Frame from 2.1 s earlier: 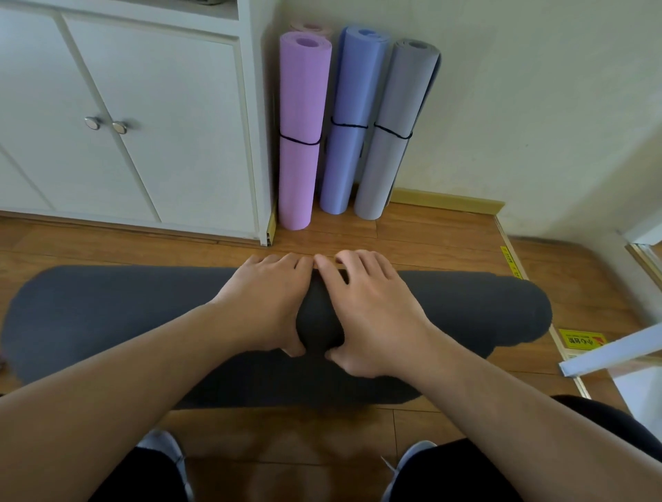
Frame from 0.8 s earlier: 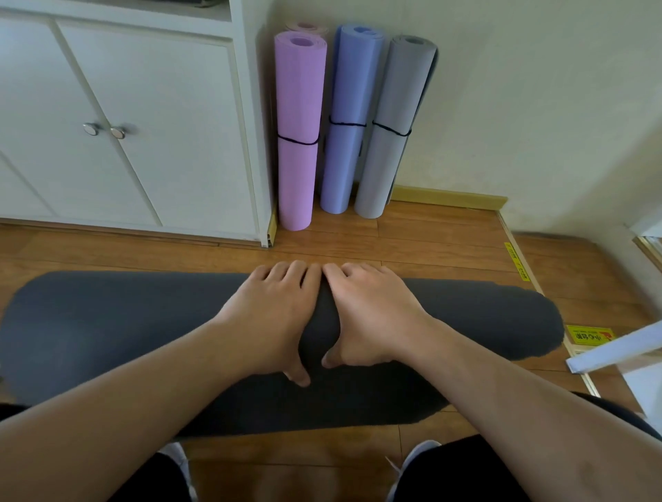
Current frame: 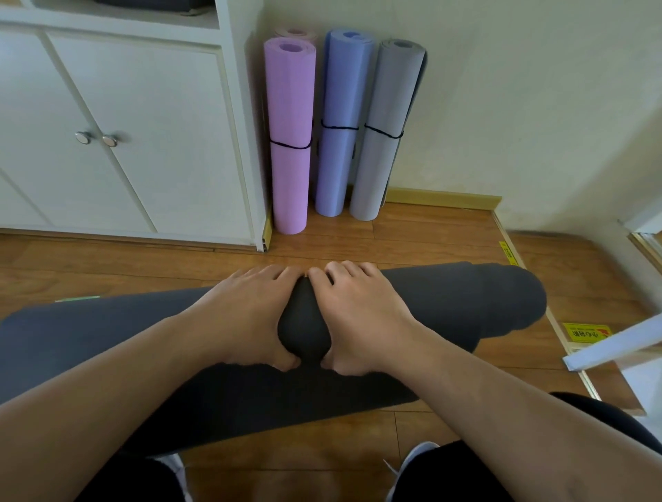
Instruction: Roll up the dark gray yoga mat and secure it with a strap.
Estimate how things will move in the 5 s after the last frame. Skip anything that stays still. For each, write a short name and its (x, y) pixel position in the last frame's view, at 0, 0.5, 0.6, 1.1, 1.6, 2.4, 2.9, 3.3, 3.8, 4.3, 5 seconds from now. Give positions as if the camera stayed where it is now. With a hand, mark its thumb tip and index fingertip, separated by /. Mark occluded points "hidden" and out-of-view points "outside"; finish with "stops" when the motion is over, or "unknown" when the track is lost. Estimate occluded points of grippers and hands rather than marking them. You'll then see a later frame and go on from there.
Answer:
dark gray yoga mat: (290, 336) (283, 332) (281, 336) (287, 338) (272, 339) (275, 341) (289, 330) (270, 327) (294, 341) (284, 338) (284, 327)
left hand: (310, 367)/(317, 275) (305, 355)/(309, 276) (304, 358)/(308, 281) (300, 372)/(314, 282) (297, 367)/(301, 278) (296, 366)/(304, 287) (295, 360)/(313, 271) (296, 360)/(305, 274) (302, 378)/(318, 290) (302, 365)/(307, 289) (304, 358)/(317, 278)
right hand: (322, 362)/(313, 276) (324, 360)/(305, 255) (320, 360)/(307, 263) (312, 365)/(313, 281) (314, 363)/(301, 273) (319, 366)/(305, 271) (314, 358)/(314, 260) (317, 362)/(304, 265) (307, 374)/(318, 295) (328, 370)/(311, 273) (330, 368)/(312, 254)

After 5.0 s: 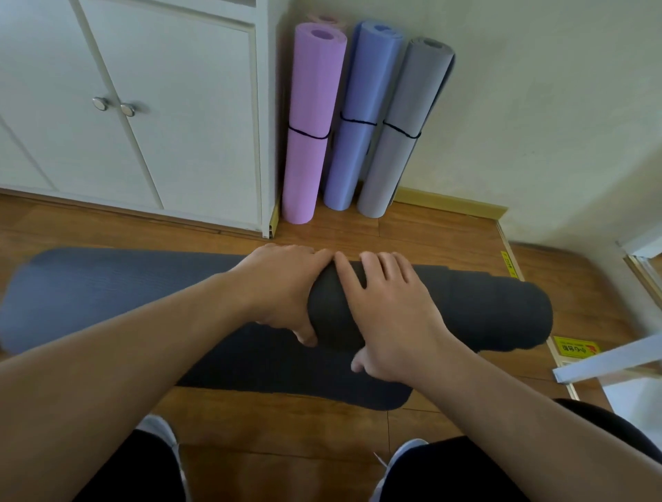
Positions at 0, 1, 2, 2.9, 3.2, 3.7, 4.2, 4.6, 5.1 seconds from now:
dark gray yoga mat: (302, 314) (364, 209) (362, 265) (359, 325) (372, 310) (376, 324) (382, 330) (385, 332) (396, 338)
left hand: (320, 345)/(337, 268) (370, 253)/(336, 156) outside (430, 159)/(411, 168) (462, 124)/(434, 131) (445, 177)/(406, 171) (462, 205)/(408, 189) (454, 217)/(405, 212) (420, 190)/(392, 194)
right hand: (345, 357)/(337, 244) (383, 250)/(398, 224) (335, 286)/(393, 221) (367, 315)/(374, 287) (386, 293)/(403, 278) (385, 300)/(406, 283) (386, 297)/(403, 274) (390, 296)/(405, 269) (398, 280)/(429, 272)

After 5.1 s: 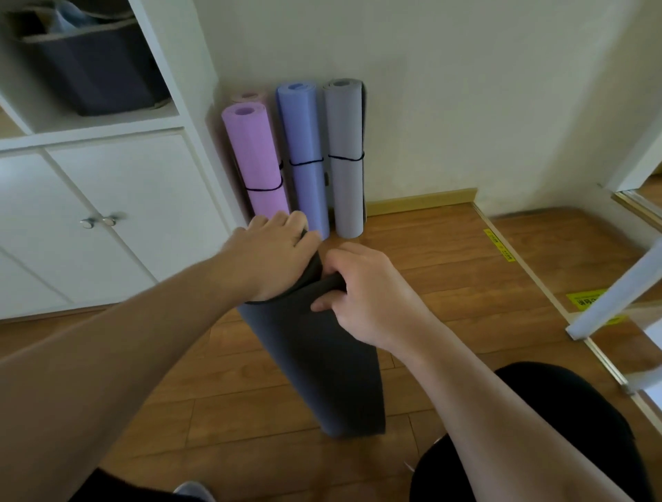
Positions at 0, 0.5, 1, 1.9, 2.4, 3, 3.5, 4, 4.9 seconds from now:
dark gray yoga mat: (323, 347) (330, 343) (338, 353) (333, 346) (348, 350) (450, 333) (607, 392) (599, 387) (277, 290)
black strap: hidden hidden hidden hidden hidden outside outside outside (331, 260)
left hand: (306, 225)/(299, 231) (337, 253)/(324, 244) (351, 257)/(338, 259) (370, 254)/(356, 238) (327, 362)/(367, 234) (529, 314)/(474, 256) outside outside/(644, 360) (289, 272)/(255, 225)
right hand: (312, 299)/(326, 287) (329, 300)/(344, 287) (341, 310)/(352, 294) (279, 334)/(340, 250) (354, 345)/(346, 262) (558, 263)/(556, 261) outside outside (306, 233)/(300, 218)

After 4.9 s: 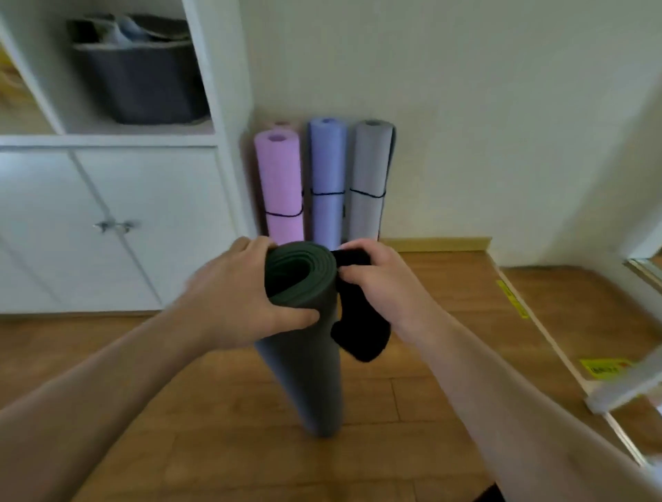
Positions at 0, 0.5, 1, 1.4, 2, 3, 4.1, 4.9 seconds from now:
dark gray yoga mat: (305, 336) (237, 327) (265, 363) (277, 362) (271, 376) (258, 434) (270, 438) (264, 441)
black strap: (359, 305) (289, 223) (335, 279) (371, 370) (399, 382) (371, 395) (295, 429) (316, 405)
left hand: (324, 320)/(287, 261) (287, 308)/(258, 251) (283, 406)/(307, 291) (298, 404)/(292, 311) (325, 388)/(309, 327) (276, 463)/(267, 409) (279, 465)/(282, 396) (275, 471)/(279, 401)
right hand: (338, 275)/(333, 258) (252, 346)/(257, 214) (320, 382)/(302, 294) (334, 379)/(315, 299) (336, 384)/(342, 304) (359, 449)/(353, 402) (293, 425)/(298, 409) (310, 377)/(323, 381)

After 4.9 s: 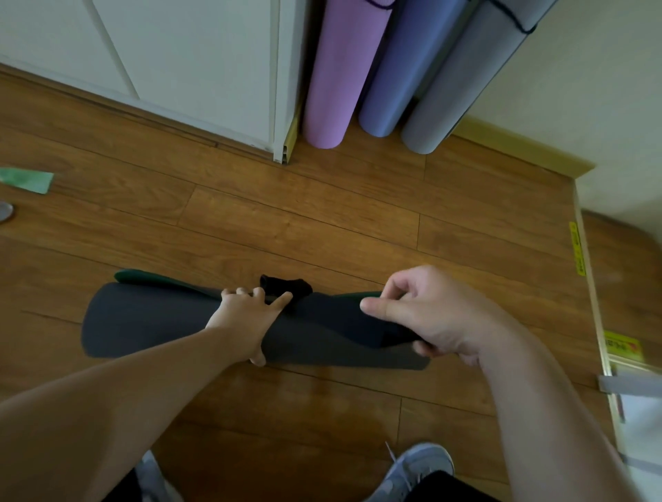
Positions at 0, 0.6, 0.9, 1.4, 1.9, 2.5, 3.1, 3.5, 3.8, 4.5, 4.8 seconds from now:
black strap: (336, 314) (334, 290) (335, 317) (328, 276) (346, 268) (406, 336) (297, 362) (295, 324) (295, 327) (296, 342) (291, 347)
left hand: (265, 362)/(285, 286) (264, 361)/(286, 284) (266, 360)/(287, 283) (263, 361)/(285, 285) (263, 360)/(281, 283) (266, 363)/(274, 289) (263, 360)/(271, 285) (267, 358)/(280, 271) (270, 361)/(280, 274) (266, 359)/(286, 286) (265, 370)/(287, 290)
right hand: (362, 304)/(378, 314) (385, 283)/(375, 253) (378, 313)/(355, 287) (392, 274)/(364, 252) (393, 230)/(379, 228) (408, 235)/(391, 256) (315, 261)/(300, 264) (311, 239)/(303, 232) (310, 246)/(305, 242) (328, 349)/(312, 368) (294, 345)/(289, 366)

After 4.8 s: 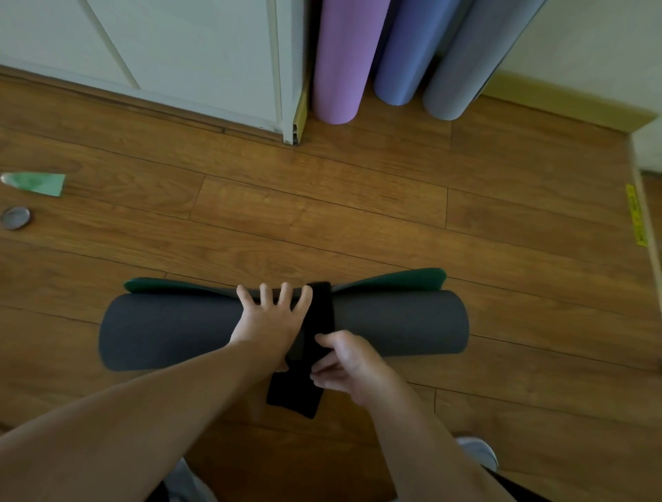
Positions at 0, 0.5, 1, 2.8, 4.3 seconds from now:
dark gray yoga mat: (284, 325) (317, 262) hidden hidden (336, 291)
black strap: (313, 342) (334, 251) hidden hidden (323, 279)
left hand: (287, 366)/(305, 282) (326, 315)/(313, 215) unknown
right hand: (316, 340)/(312, 362) (343, 280)/(337, 283) unknown

